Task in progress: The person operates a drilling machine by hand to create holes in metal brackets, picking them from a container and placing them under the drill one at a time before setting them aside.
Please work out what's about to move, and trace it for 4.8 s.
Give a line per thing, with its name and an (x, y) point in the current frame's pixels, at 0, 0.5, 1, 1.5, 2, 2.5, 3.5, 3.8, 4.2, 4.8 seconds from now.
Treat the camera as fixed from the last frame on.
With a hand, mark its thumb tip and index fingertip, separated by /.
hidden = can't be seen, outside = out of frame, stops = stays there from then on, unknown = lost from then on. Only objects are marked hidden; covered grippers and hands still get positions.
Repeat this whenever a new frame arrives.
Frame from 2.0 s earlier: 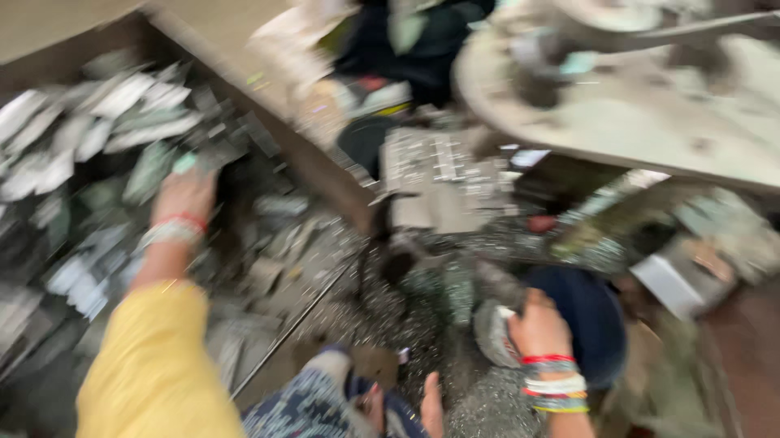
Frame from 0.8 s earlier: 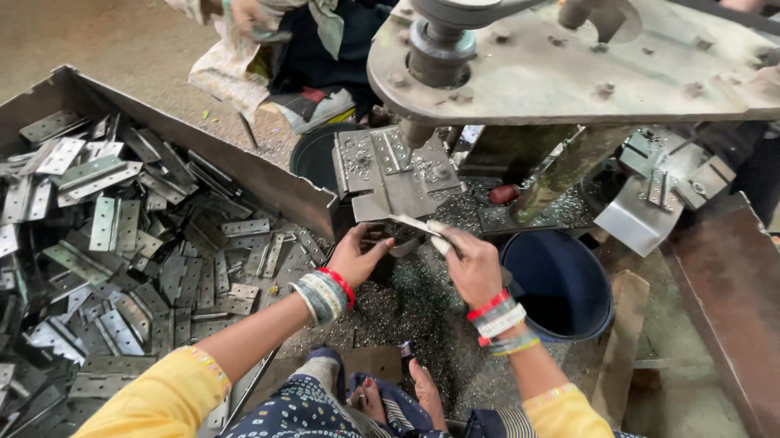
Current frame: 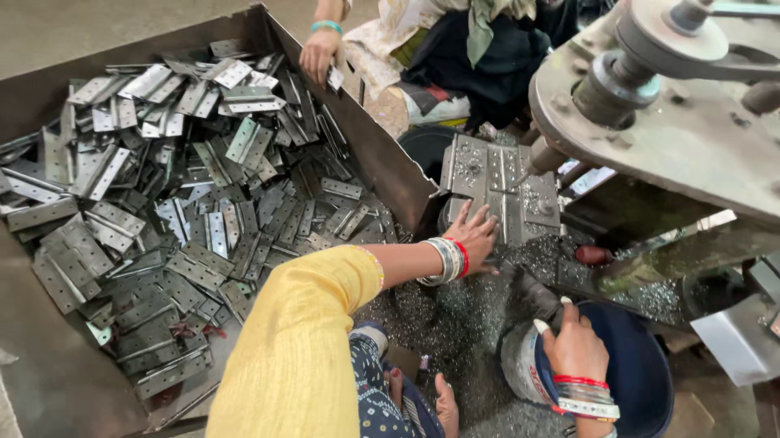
cloth-wrapped drill lever handle: (540, 301) (544, 297) (547, 300) (546, 295) (552, 295) (553, 295) (516, 315) (534, 302) (530, 307) (532, 309)
steel hinge bracket: (502, 217) (506, 215) (507, 215) (508, 213) (511, 209) (510, 204) (507, 197) (505, 195) (507, 188) (511, 186)
left hand: (496, 277)/(496, 225) (485, 269)/(497, 221) (481, 263)/(502, 222) (477, 264)/(503, 219) (485, 265)/(504, 213) (482, 261)/(504, 209) (483, 271)/(496, 214) (489, 268)/(499, 209) (502, 265)/(500, 204) (494, 261)/(502, 205)
right hand: (543, 326)/(569, 304) (545, 324)/(571, 311) (543, 324)/(573, 310) (549, 329)/(571, 309) (553, 330)/(574, 308) (555, 331)/(576, 307) (526, 360)/(543, 339) (539, 343)/(563, 322) (525, 348)/(555, 327) (528, 349)/(556, 327)

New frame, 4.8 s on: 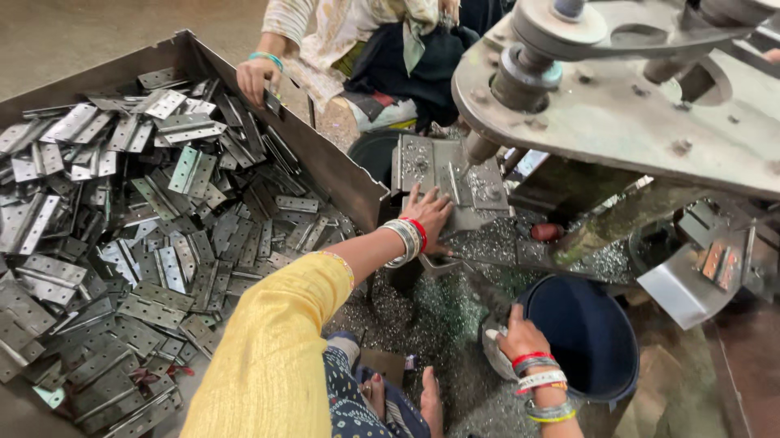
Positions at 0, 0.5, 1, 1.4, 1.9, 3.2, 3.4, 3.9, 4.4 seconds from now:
cloth-wrapped drill lever handle: (490, 296) (496, 297) (492, 293) (488, 293) (496, 292) (501, 290) (494, 298) (502, 287) (504, 284)
steel hinge bracket: (453, 183) (454, 187) (449, 190) (445, 194) (456, 198) (463, 185) stops
left hand: (449, 256)/(449, 201) (456, 253)/(449, 197) (454, 240)/(444, 203) (446, 222)/(438, 201) (450, 221)/(448, 206) (462, 225)/(457, 194) (466, 224)/(458, 192) (469, 229)/(459, 190) (472, 229)/(460, 187)
right hand: (495, 334)/(518, 308) (497, 328)/(524, 306) (497, 323)/(522, 302) (497, 324)/(518, 301) (500, 324)/(523, 303) (508, 325)/(531, 302) (500, 333)/(524, 306) (505, 325)/(531, 302) (510, 319)/(534, 301)

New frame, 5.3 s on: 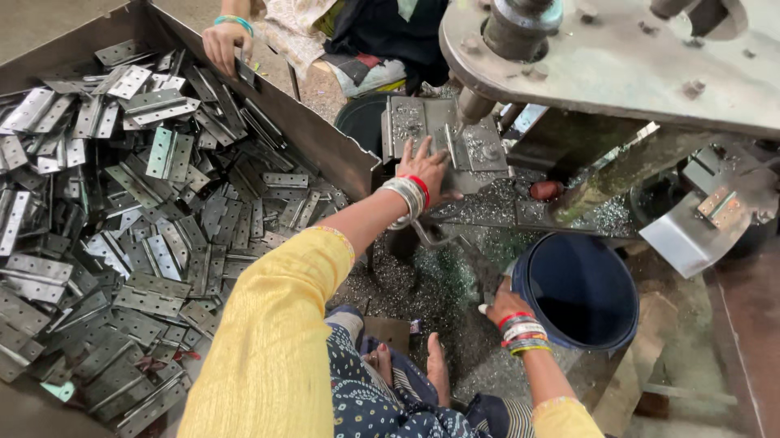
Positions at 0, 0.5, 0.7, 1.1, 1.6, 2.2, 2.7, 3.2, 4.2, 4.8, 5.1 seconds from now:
cloth-wrapped drill lever handle: (485, 273) (501, 255) (499, 252) (501, 253) (501, 253) (500, 253) (504, 254) (496, 263) (501, 248) (492, 242) (492, 242)
steel hinge bracket: (450, 145) (447, 151) (443, 148) (446, 149) (446, 149) (448, 148) (453, 139) (447, 136) (449, 173) (512, 205) (504, 182)
left hand: (462, 200)/(449, 154) (456, 211)/(447, 161) (453, 214)/(443, 160) (453, 217)/(443, 161) (451, 217)/(444, 162) (454, 214)/(444, 161) (462, 204)/(448, 153) (458, 196)/(443, 145) (437, 206)/(448, 194) (512, 187)/(506, 188) (469, 165)/(468, 163)
right hand: (483, 306)/(512, 273) (510, 285)/(530, 264) (510, 285)/(530, 255) (507, 284)/(530, 260) (508, 286)/(530, 260) (503, 281)/(529, 258) (508, 286)/(534, 263) (496, 297)/(524, 268) (505, 275)/(531, 253) (515, 236)/(518, 213) (505, 203)/(512, 190)

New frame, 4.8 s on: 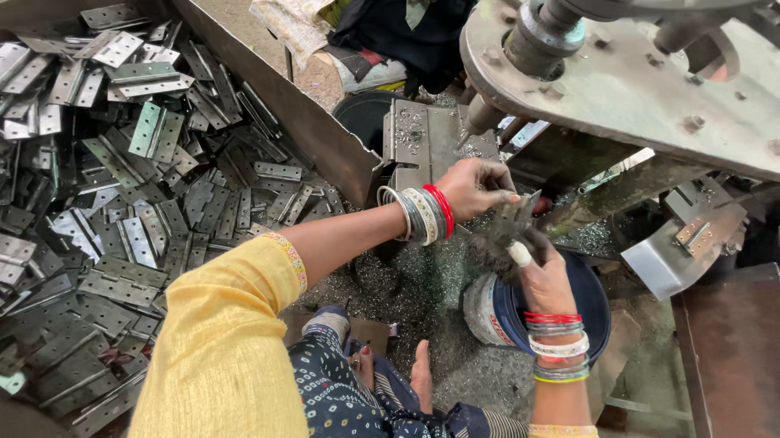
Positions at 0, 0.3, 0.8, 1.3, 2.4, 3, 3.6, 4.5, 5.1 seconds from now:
cloth-wrapped drill lever handle: (492, 254) (492, 254) (492, 254) (497, 259) (476, 277) (478, 278) (479, 273) (489, 261) (487, 268)
steel hinge bracket: (514, 217) (507, 193) (451, 183) (451, 171) (451, 163) (449, 161) (451, 147) (444, 142) (444, 137)
left hand: (517, 199)/(510, 200) (474, 173)/(472, 171) (449, 211)/(439, 190) (453, 199)/(437, 181) (455, 208)/(425, 189) (454, 212)/(424, 188) (453, 201)/(430, 180) (450, 203)/(421, 183) (449, 198)/(420, 180)
right hand: (514, 248)/(518, 225) (507, 214)/(515, 202) (472, 237)/(485, 204) (504, 282)/(526, 278) (492, 311)/(503, 291) (492, 307)/(502, 293) (495, 306)/(507, 285) (509, 298)/(517, 283) (506, 300)/(511, 288)

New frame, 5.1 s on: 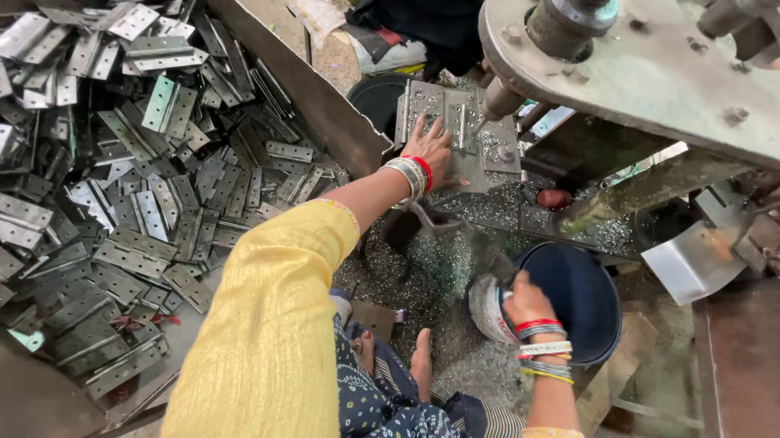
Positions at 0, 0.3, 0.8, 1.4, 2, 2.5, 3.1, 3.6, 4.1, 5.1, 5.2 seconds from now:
steel hinge bracket: hidden hidden hidden hidden (290, 155) (297, 157) (299, 153) (408, 221) (422, 233) (409, 247) (408, 245)
left hand: (464, 189)/(435, 169) (473, 200)/(436, 180) (468, 182)/(438, 160) (339, 137)/(331, 130) (309, 171)/(306, 159) (304, 169)/(299, 167) (295, 156)/(297, 154) (393, 217)/(395, 217) (413, 244)/(405, 239) (403, 255)/(398, 238) (402, 253)/(398, 237)
right hand: (516, 296)/(522, 284) (524, 289)/(532, 274) (508, 304)/(522, 286) (508, 286)/(531, 280) (511, 281)/(535, 267) (512, 282)/(534, 269) (505, 279)/(535, 260) (416, 251)/(420, 234) (418, 258)/(423, 254) (404, 267)/(405, 259) (404, 266)/(406, 260)

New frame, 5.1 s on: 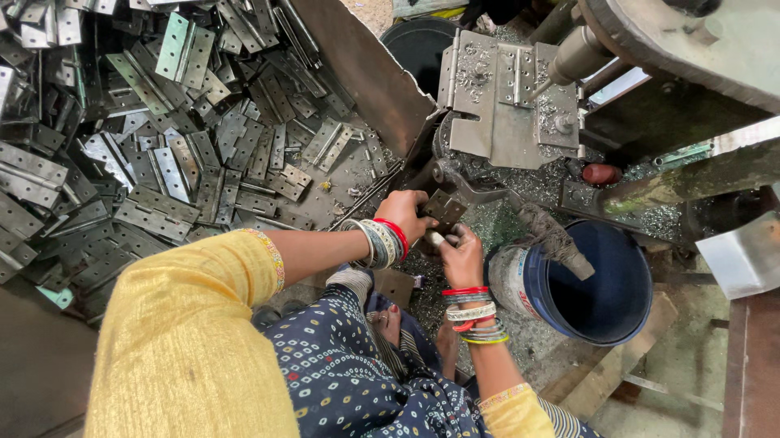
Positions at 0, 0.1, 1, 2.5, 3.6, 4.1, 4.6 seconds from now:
cloth-wrapped drill lever handle: (550, 235) (550, 235) (550, 235) (550, 235) (512, 250) (509, 245) (534, 233)
steel hinge bracket: (441, 214) (441, 212) (466, 204) (516, 133) (511, 113) (516, 111) (508, 106)
left hand: (435, 223)/(430, 204) (434, 221)/(430, 203) (456, 203)/(455, 202) (478, 189)/(465, 185) (503, 180)/(504, 114) stops
right hand: (434, 235)/(435, 226) (433, 234)/(436, 227) (471, 236)/(472, 224) (516, 182)/(513, 146) (527, 282)/(542, 271) (521, 278)/(535, 260) (556, 270)/(565, 259)

